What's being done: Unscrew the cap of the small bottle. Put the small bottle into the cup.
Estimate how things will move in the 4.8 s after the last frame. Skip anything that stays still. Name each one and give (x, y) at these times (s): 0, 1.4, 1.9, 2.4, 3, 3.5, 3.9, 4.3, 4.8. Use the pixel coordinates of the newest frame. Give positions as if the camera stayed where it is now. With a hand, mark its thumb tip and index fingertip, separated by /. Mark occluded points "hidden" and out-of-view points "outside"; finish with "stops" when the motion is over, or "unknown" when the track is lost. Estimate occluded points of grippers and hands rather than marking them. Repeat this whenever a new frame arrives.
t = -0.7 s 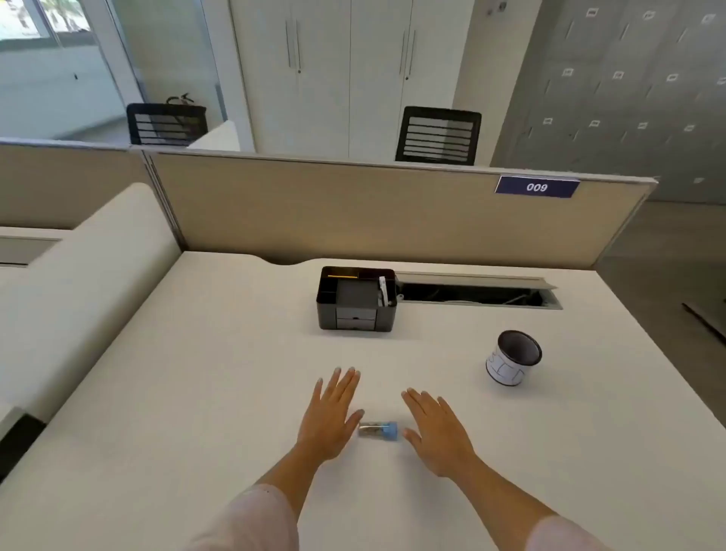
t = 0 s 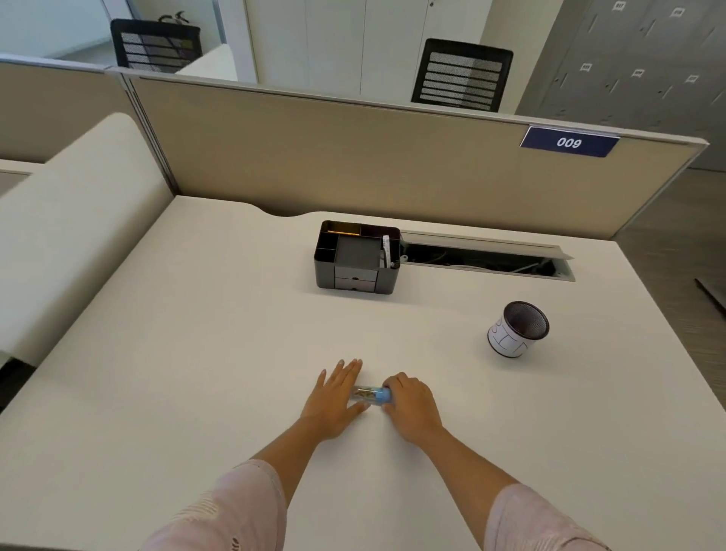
small clear bottle: (365, 394) (382, 377) (365, 370) (348, 379) (355, 367) (421, 320) (504, 300) (553, 319) (550, 323)
blue bottle cap: (383, 395) hidden (391, 376) (377, 407) (378, 412) (382, 416) stops
left hand: (367, 398)/(357, 359) (385, 368)/(378, 383) (359, 344)/(370, 383) (350, 374)/(351, 386) (356, 362)/(360, 374) (418, 306)/(441, 318) (465, 309)/(464, 302) (507, 343)/(500, 317) (511, 353)/(514, 321)
right hand: (384, 404)/(384, 386) (390, 349)/(403, 368) (392, 360)/(392, 388) (370, 409)/(381, 401) (368, 416)/(383, 397) (431, 329)/(404, 333) (514, 315)/(501, 313) (560, 325)/(567, 323) (551, 330)/(549, 317)

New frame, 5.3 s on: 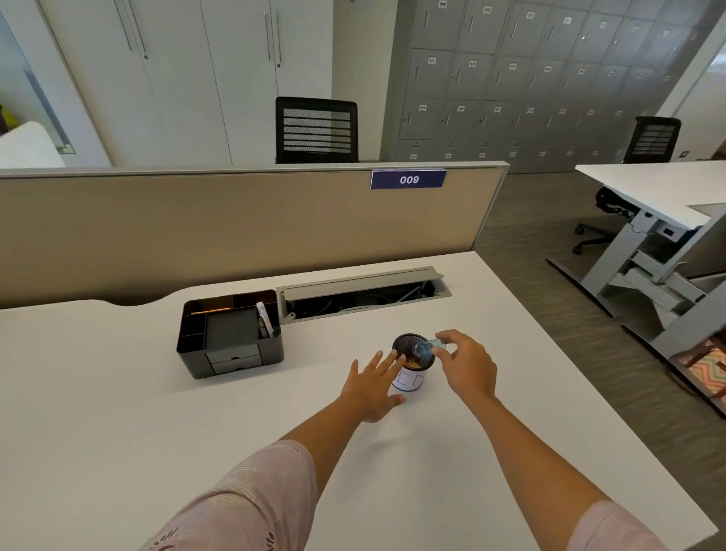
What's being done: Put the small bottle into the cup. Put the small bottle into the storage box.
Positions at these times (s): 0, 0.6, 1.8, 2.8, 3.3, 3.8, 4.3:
small clear bottle: (429, 347) (326, 419) (264, 441) (265, 438) (265, 430) (256, 424) (245, 346)
blue bottle cap: (283, 521) (283, 521) (238, 447) (232, 459) (233, 450) (227, 434) (222, 356)
left hand: (403, 393)/(400, 354) (305, 505)/(311, 466) (235, 431)/(242, 436) (239, 437)/(247, 444) (241, 429)/(245, 431) (237, 413)/(243, 421) (235, 479)/(216, 430)
right hand: (436, 347)/(438, 337) (345, 416)/(344, 416) (283, 436)/(280, 437) (292, 435)/(272, 429) (283, 432)/(277, 417) (267, 429)/(269, 418) (253, 334)/(258, 332)

